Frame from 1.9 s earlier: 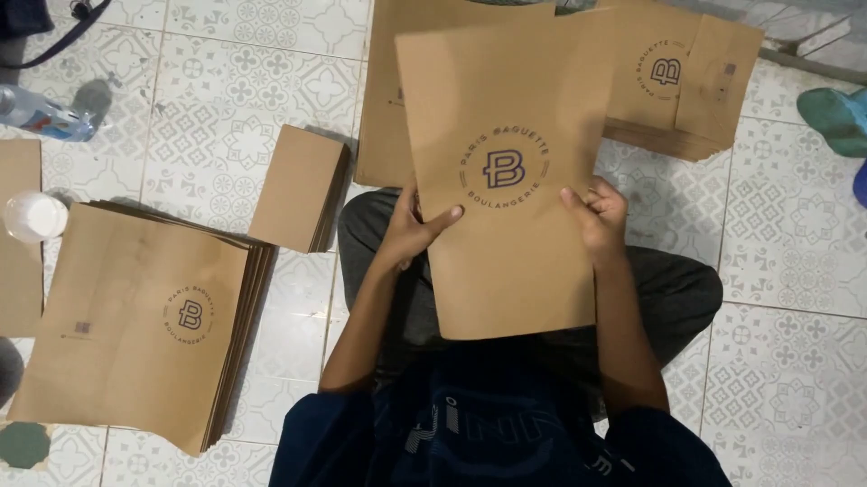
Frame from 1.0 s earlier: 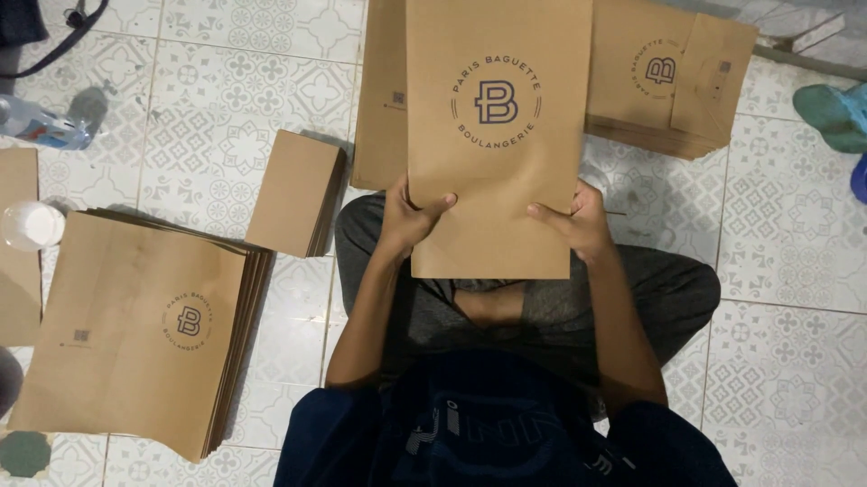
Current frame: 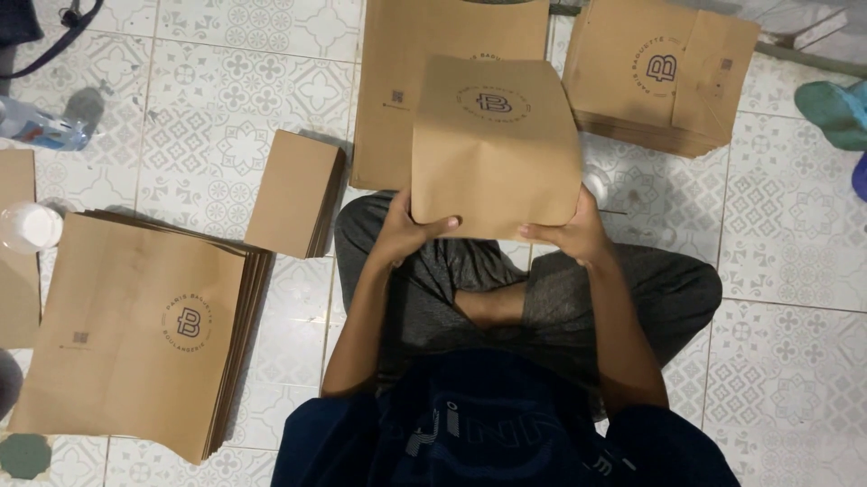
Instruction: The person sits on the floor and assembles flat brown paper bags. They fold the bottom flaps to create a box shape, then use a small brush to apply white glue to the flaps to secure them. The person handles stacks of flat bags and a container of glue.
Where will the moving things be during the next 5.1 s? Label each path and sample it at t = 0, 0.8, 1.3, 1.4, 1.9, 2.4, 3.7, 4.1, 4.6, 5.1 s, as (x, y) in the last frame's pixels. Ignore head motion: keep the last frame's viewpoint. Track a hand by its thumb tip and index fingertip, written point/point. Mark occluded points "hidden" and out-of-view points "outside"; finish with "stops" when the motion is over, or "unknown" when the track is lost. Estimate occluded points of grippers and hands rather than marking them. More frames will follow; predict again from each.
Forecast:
brown paper bag with logo: (496, 149) (480, 144) (538, 141) (548, 148) (543, 200) (537, 218) (528, 163) (553, 110) (482, 117) (571, 132)
left hand: (460, 224)/(438, 180) (456, 179)/(437, 168) (496, 169)/(478, 162) (505, 180)/(498, 159) (517, 188)/(509, 169) (515, 138)/(495, 133) (439, 58)/(446, 50) (375, 178)/(423, 136) (490, 136)/(467, 104) (526, 156)/(548, 156)
right hand: (520, 236)/(542, 180) (532, 221)/(536, 198) (571, 180)/(590, 158) (577, 178)/(596, 158) (574, 193)/(585, 172) (575, 177)/(590, 147) (568, 222)/(575, 206) (597, 132)/(579, 124) (534, 203)/(503, 237) (586, 232)/(597, 238)

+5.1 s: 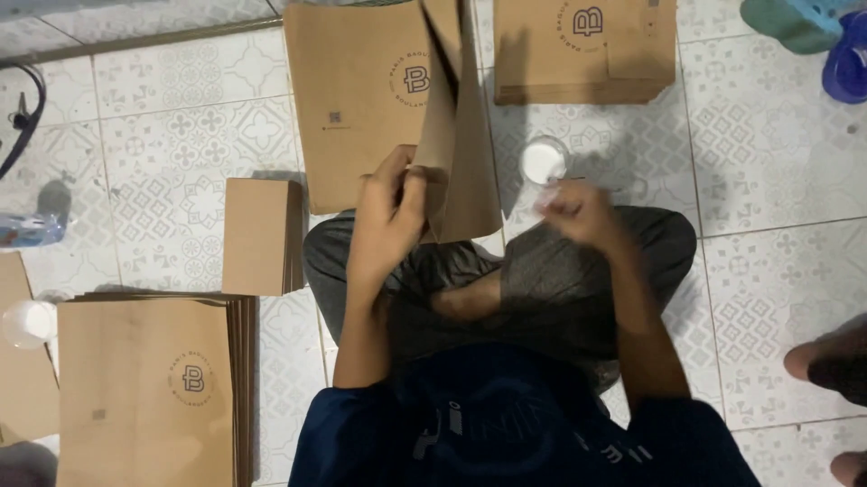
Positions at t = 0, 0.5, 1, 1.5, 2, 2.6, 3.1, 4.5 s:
brown paper bag with logo: (455, 129) (520, 120) (630, 129) (624, 118) (595, 114) (570, 116) (564, 121) (557, 121)
left hand: (416, 164)/(443, 157) (473, 163)/(500, 166) (568, 142)/(584, 147) (587, 128)/(585, 85) (531, 216)/(520, 184) (513, 209)/(472, 164) (515, 177)/(548, 140) (527, 214)/(521, 194)
right hand: (533, 210)/(547, 213) (531, 190)/(528, 135) (652, 187)/(671, 128) (597, 204)/(599, 165) (591, 200)/(563, 176) (588, 261)/(619, 217) (581, 191)/(606, 174) (575, 211)/(569, 183)

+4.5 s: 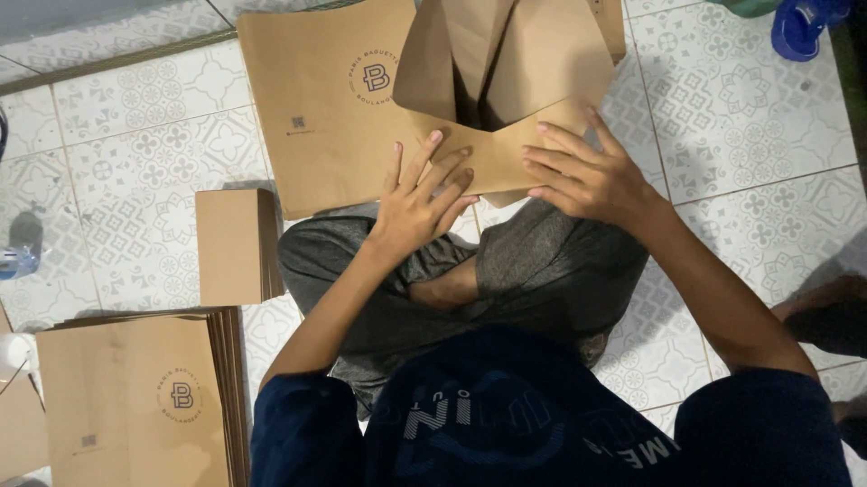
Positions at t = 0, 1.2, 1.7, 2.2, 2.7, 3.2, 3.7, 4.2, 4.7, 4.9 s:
brown paper bag with logo: (499, 101) (501, 102) (495, 97) (499, 96) (488, 101) (459, 99) (488, 101) stops
left hand: (480, 194)/(472, 176) (488, 200)/(477, 193) (475, 197)/(471, 195) (476, 201)/(482, 196) (455, 201)/(458, 193) (503, 238)/(490, 208) (475, 213)/(476, 205) (482, 214)/(482, 209) (474, 218)/(472, 216) (474, 219)/(472, 220)
right hand: (528, 188)/(518, 161) (508, 190)/(501, 186) (479, 194)/(473, 192) (476, 200)/(473, 196) (540, 180)/(529, 171) (509, 186)/(499, 180) (511, 174)/(504, 177) (495, 204)/(482, 200) (466, 207)/(464, 207) (488, 181)/(490, 180)

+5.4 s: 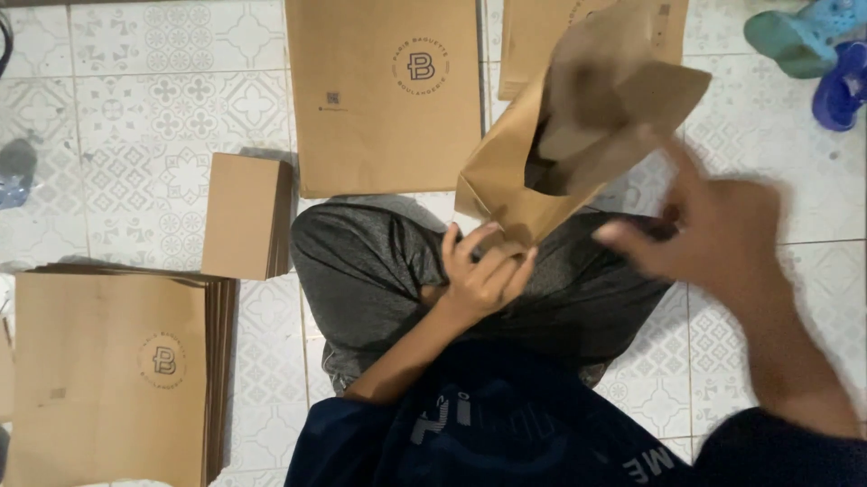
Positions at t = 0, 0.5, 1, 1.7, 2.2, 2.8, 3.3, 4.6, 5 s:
brown paper bag with logo: (569, 135) (582, 128) (581, 118) (595, 121) (587, 120) (698, 217) (644, 144) (624, 147) (608, 144)
left hand: (532, 250)/(519, 261) (526, 146)/(560, 107) (514, 179)/(514, 169) (524, 170)/(514, 169) (536, 179)/(552, 125) (474, 217)/(493, 116) (551, 268)/(597, 175) (546, 228)/(530, 196) (546, 213)/(517, 190)
right hand: (600, 230)/(651, 121) (634, 182)/(640, 149) (516, 190)/(528, 173) (517, 180)/(516, 172) (604, 221)/(587, 226) outside/(804, 140) (741, 55)/(727, 70) (586, 216)/(588, 204) (580, 234)/(554, 203)

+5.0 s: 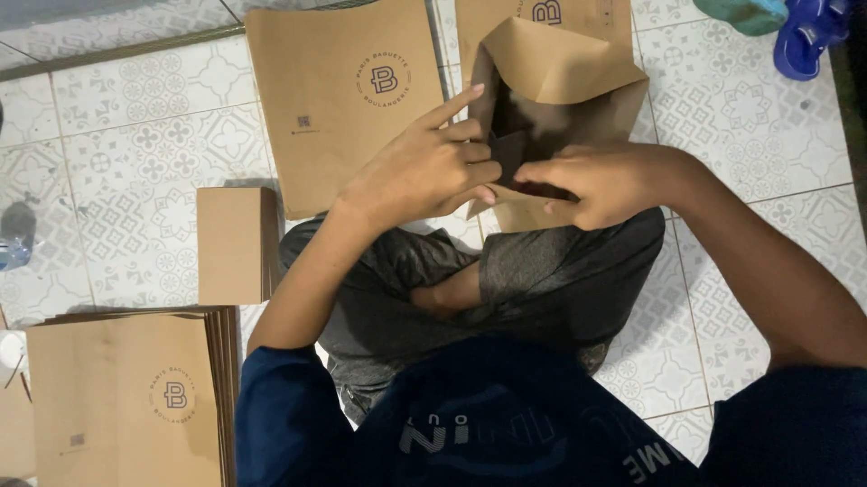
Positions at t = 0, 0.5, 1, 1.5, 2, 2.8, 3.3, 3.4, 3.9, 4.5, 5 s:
brown paper bag with logo: (553, 124) (534, 126) (544, 122) (539, 123) (540, 123) (542, 122) (533, 118) (537, 118) (542, 111) (540, 109) (536, 105)
left hand: (503, 198)/(475, 181) (493, 174)/(484, 142) (500, 215)/(501, 187) (491, 208)/(491, 188) (494, 209)/(489, 204) (485, 210)/(478, 203) (498, 206)/(508, 168) (491, 177)/(507, 144) (499, 174)/(498, 155) (496, 167)/(479, 162) (504, 163)/(488, 134)
right hand: (543, 215)/(517, 189) (563, 208)/(580, 201) (552, 202)/(567, 187) (547, 207)/(549, 192) (537, 206)/(532, 201) (542, 199)/(533, 194) (584, 185)/(573, 184) (601, 173)/(577, 175) (497, 179)/(506, 156) (500, 184)/(498, 174) (526, 197)/(519, 187)

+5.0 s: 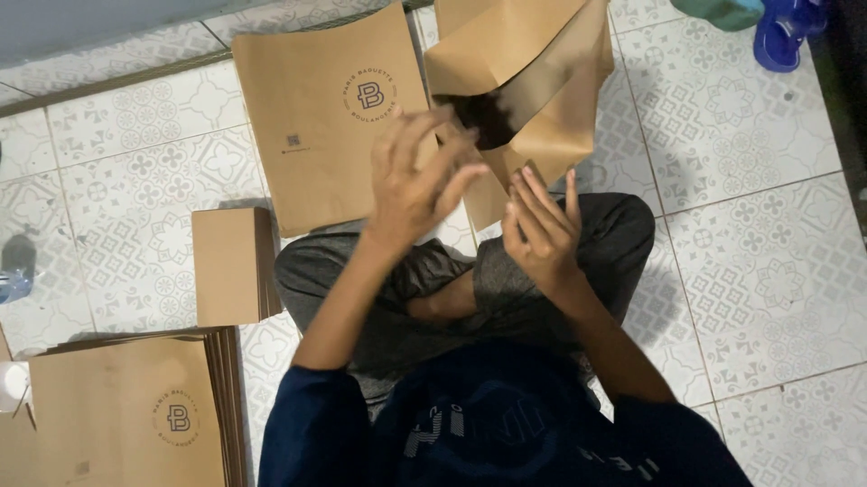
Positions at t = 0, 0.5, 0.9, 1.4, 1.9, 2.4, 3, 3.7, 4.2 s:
brown paper bag with logo: (518, 108) (518, 150) (509, 128) (498, 118) (490, 120) (503, 118) (487, 170) (493, 187) (479, 191)
left hand: (488, 167)/(471, 140) (437, 183)/(432, 192) (474, 192)/(466, 181) (501, 211)/(503, 212) (502, 219)/(501, 212) (482, 227)/(430, 173) (508, 211)/(494, 182) (517, 251)/(490, 167) (515, 248)/(494, 180)
right hand: (513, 200)/(507, 190) (530, 208)/(525, 195) (546, 204)/(527, 185) (531, 176)/(523, 191) (538, 173)/(527, 187) (559, 184)/(576, 179) (529, 202)/(582, 185) (544, 200)/(537, 196) (528, 209)/(524, 200)

